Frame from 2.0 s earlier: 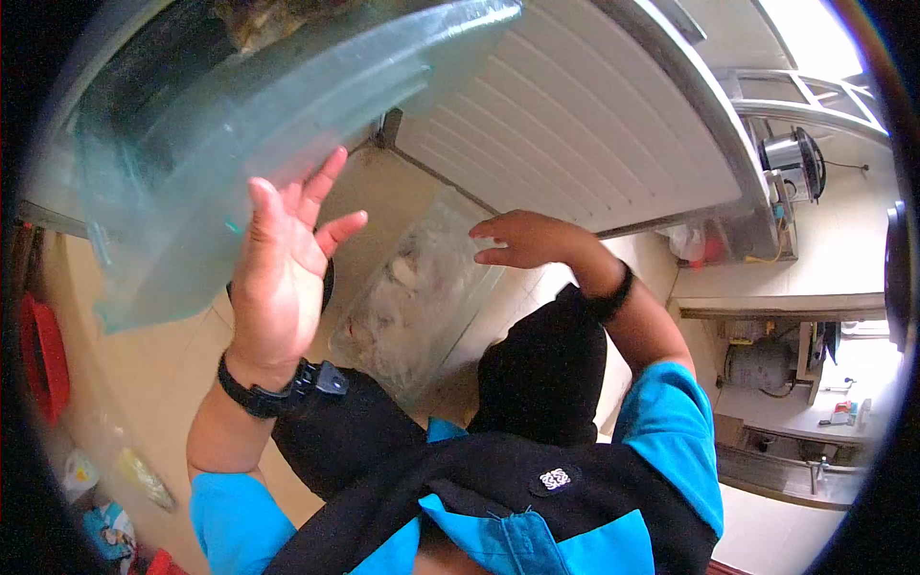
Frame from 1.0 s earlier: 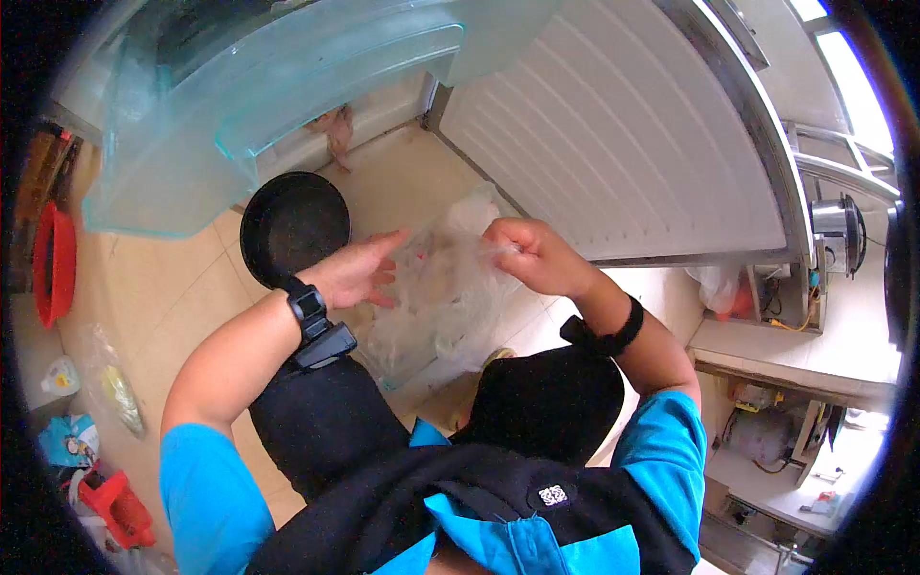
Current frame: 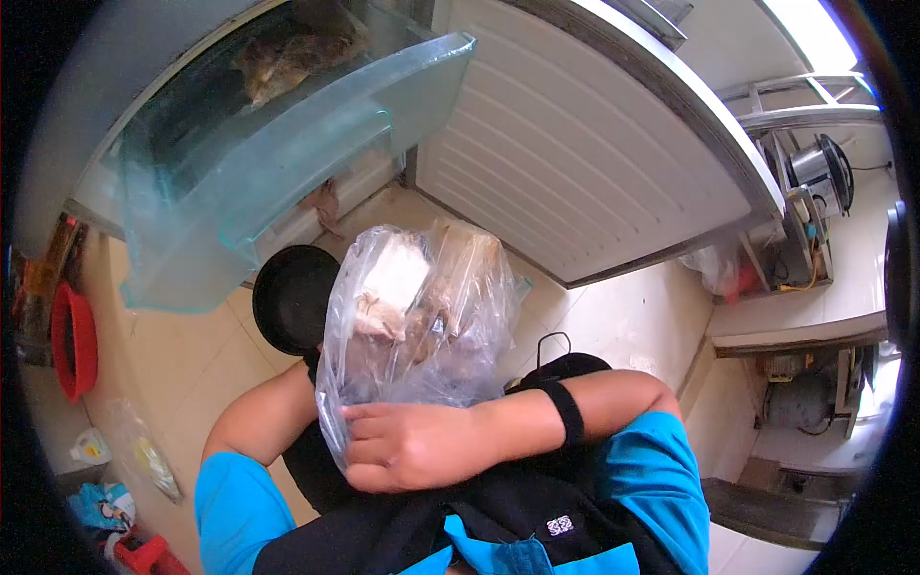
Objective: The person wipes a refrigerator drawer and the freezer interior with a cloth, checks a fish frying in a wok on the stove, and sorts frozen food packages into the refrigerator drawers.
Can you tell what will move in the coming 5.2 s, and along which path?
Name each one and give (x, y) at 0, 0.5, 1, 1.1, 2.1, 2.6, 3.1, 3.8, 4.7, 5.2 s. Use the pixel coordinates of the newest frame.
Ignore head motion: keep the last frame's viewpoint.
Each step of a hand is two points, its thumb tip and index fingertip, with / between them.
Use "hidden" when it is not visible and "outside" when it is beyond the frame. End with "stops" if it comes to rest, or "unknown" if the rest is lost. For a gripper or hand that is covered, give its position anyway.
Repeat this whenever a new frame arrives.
large clear bag of frozen meat: (417, 319) (410, 329) (275, 72) (188, 100) (177, 152) (220, 114) (185, 134) stops
thin plastic bag of pale frozen food: (388, 368) (388, 368) (388, 368) (388, 368) (388, 368) (388, 368) (401, 351) (404, 344) (333, 426) (452, 408)
right hand: (376, 488)/(380, 471) (479, 382)/(528, 235) (414, 135)/(386, 35) outside (234, 108)/(221, 90) (432, 281)/(403, 252) (425, 342)/(426, 316) (396, 372)/(387, 366) (439, 176)/(392, 213) (527, 132)/(487, 147)

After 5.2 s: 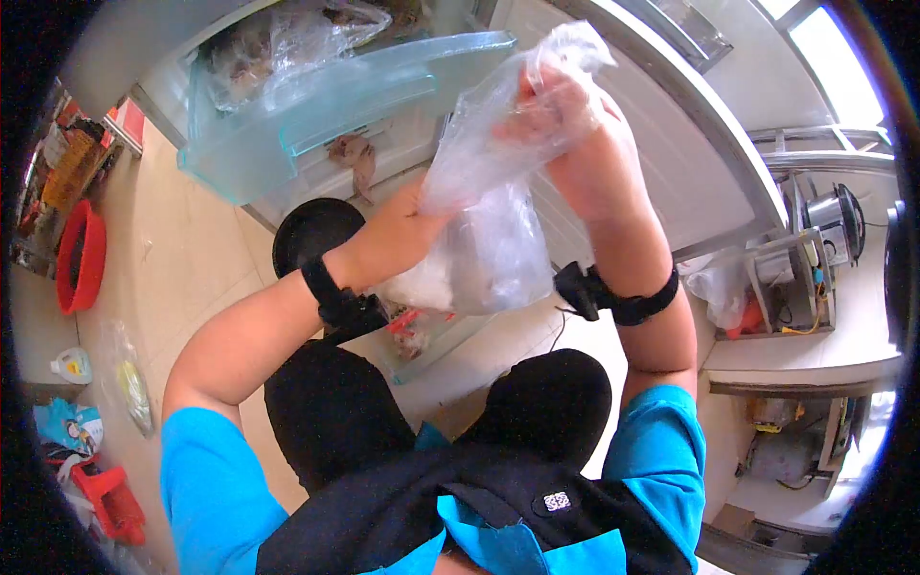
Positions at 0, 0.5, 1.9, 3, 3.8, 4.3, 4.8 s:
thin plastic bag of pale frozen food: (486, 208) (525, 295) outside (327, 20) (343, 44) hidden hidden
red-edged food package: (413, 321) (413, 321) (413, 321) (413, 321) (413, 321) (413, 321) (417, 299)
left hand: (463, 205)/(476, 190) (490, 261)/(508, 230) (256, 138)/(231, 120) (260, 135)/(231, 118) (276, 133)/(252, 107) (274, 132)/(268, 94) (202, 200)/(190, 170)
right hand: (559, 80)/(529, 88) (505, 299)/(495, 240) outside (376, 29)/(372, 19) (357, 41)/(369, 39) (440, 258)/(444, 250) (423, 293)/(424, 291)

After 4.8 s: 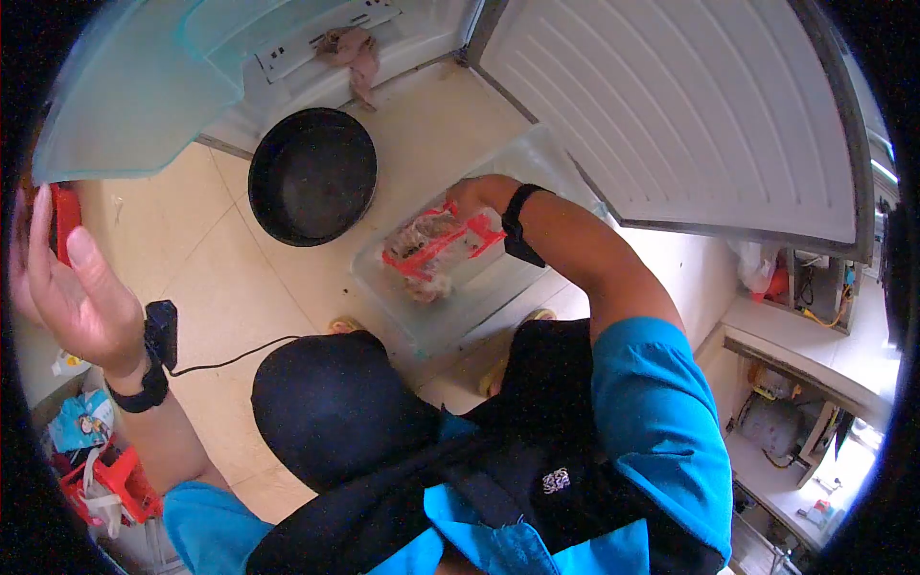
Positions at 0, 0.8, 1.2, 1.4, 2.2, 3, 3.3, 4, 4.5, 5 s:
red-edged food package: (436, 240) (436, 231) (368, 191) (327, 191) (312, 190) (325, 186) (323, 185) (360, 184) (379, 215) (464, 238)
handful of frozen fish balls: hidden hidden (448, 219) (448, 219) (459, 247) (464, 264) (448, 268) (376, 214) (417, 272) (521, 286)
left hand: (69, 225)/(44, 185) (425, 254)/(429, 220) (357, 201)/(376, 189) (311, 201)/(340, 198) (293, 194)/(308, 212) (287, 188)/(330, 176) (284, 184)/(329, 166) (295, 183)/(372, 175) (325, 187)/(395, 193) (470, 263)/(482, 252)
right hand: (444, 233)/(444, 227) (447, 213)/(442, 195) (493, 147)/(494, 142) (483, 225)/(473, 210) (472, 261)/(471, 252) (457, 287)/(465, 278) (446, 291)/(444, 277) (386, 213)/(387, 183) (416, 251)/(415, 239) (507, 261)/(495, 251)

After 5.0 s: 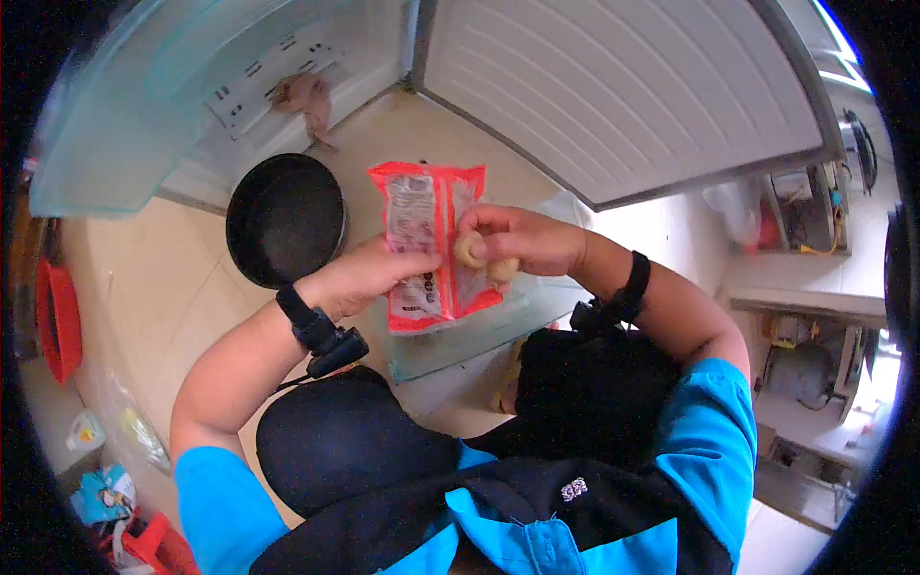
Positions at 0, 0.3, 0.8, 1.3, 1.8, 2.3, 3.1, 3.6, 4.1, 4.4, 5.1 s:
red-edged food package: (434, 244) (443, 235) (400, 186) (397, 188) (394, 183) (387, 199) (382, 206) (374, 202) (378, 194) (369, 186) (364, 160)
handful of frozen fish balls: (483, 257) (500, 240) (493, 183) (447, 201) (410, 216) hidden hidden hidden hidden hidden hidden
single frozen fish ball: hidden hidden hidden hidden (537, 237) (511, 247) hidden hidden hidden (388, 193) hidden
left hand: (441, 261)/(453, 251) (420, 215)/(445, 222) (366, 189)/(414, 189) (362, 187)/(417, 190) (353, 178)/(420, 191) (330, 184)/(383, 181) (321, 193)/(365, 182) (316, 194)/(344, 172) (327, 200)/(357, 183) (329, 185)/(388, 181) (334, 182)/(389, 176)
right hand: (474, 249)/(463, 245) (473, 230)/(463, 231) (460, 200)/(464, 189) (445, 224)/(433, 201) (468, 188)/(466, 177) (527, 271)/(509, 256) (416, 322)/(420, 308) (421, 299)/(416, 280) (442, 232)/(442, 219) (380, 235)/(376, 195) (427, 187)/(415, 177)

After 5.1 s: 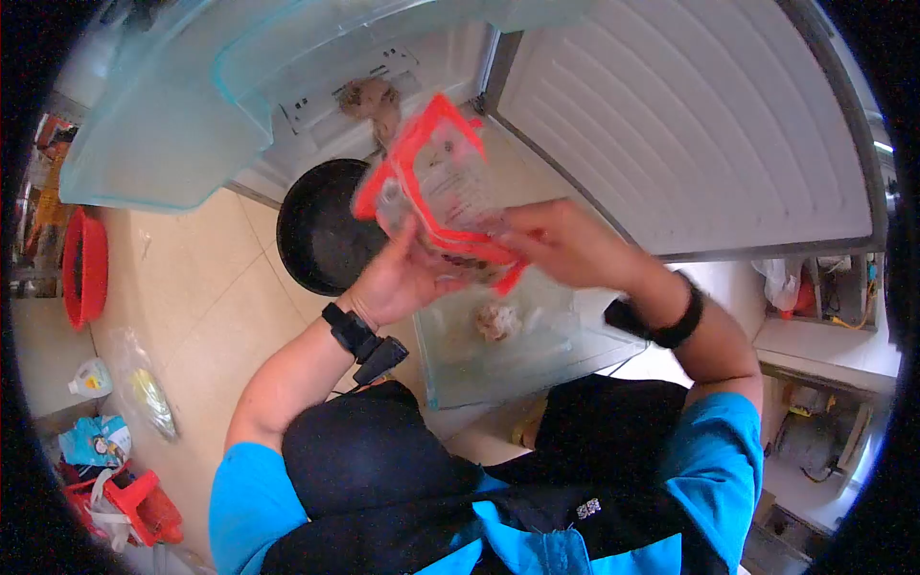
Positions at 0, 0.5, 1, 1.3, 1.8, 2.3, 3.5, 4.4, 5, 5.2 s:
clear plastic freezer drawer: (520, 323) (520, 323) (520, 323) (520, 323) (520, 323) (520, 323) (520, 323) (544, 317) (633, 359) (676, 322)
red-edged food package: (438, 194) (509, 230) (479, 211) (383, 113) (313, 110) (305, 116) stops
small wrapped lump of meat: (497, 321) (497, 321) (497, 321) (497, 321) (489, 315) (505, 301) (336, 98) (344, 111) stops
left hand: (403, 211)/(459, 211) (490, 357)/(502, 310) (498, 249)/(453, 145) (379, 136)/(368, 125) (322, 102)/(300, 91) (318, 122)/(286, 103) (351, 109)/(332, 103) (349, 218)/(351, 218) (536, 337)/(506, 312) (698, 351)/(628, 270)
right hand: (503, 238)/(489, 222) (592, 216)/(576, 207) (541, 203)/(523, 195) (496, 193)/(502, 174) (499, 335)/(480, 316) (523, 326)/(505, 300) (557, 306)/(558, 291) (631, 297)/(644, 262) (692, 370)/(686, 341) (707, 376)/(703, 347)

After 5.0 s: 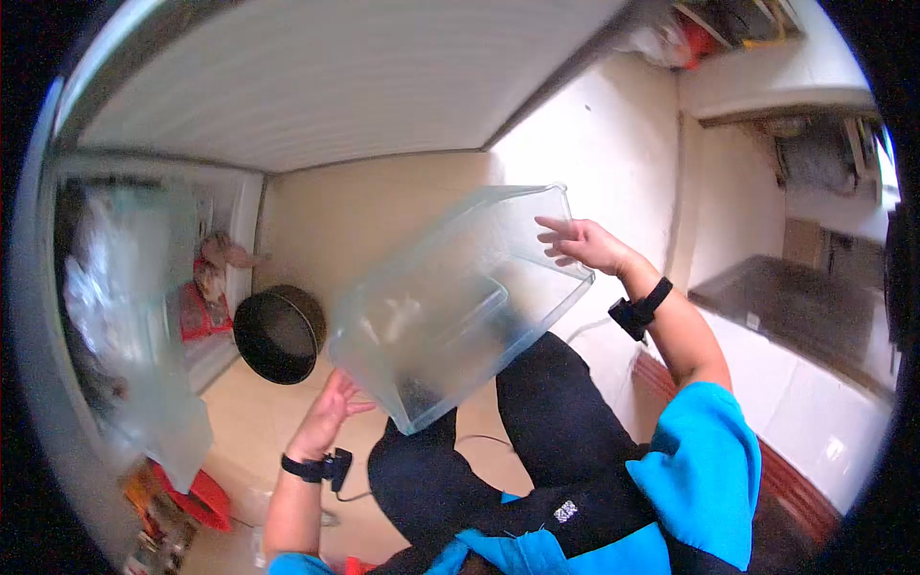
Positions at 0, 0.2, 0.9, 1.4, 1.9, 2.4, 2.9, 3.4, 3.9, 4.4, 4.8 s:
clear plastic freezer drawer: (460, 302) (451, 269) (801, 257) (878, 204) hidden hidden hidden hidden hidden (892, 283) (882, 278)
left hand: (335, 388)/(346, 352) (380, 372)/(342, 318) (856, 319)/(836, 209) (864, 184)/(853, 161) unknown
right hand: (555, 243)/(536, 217) (571, 242)/(554, 213) (778, 286)/(784, 274) unknown

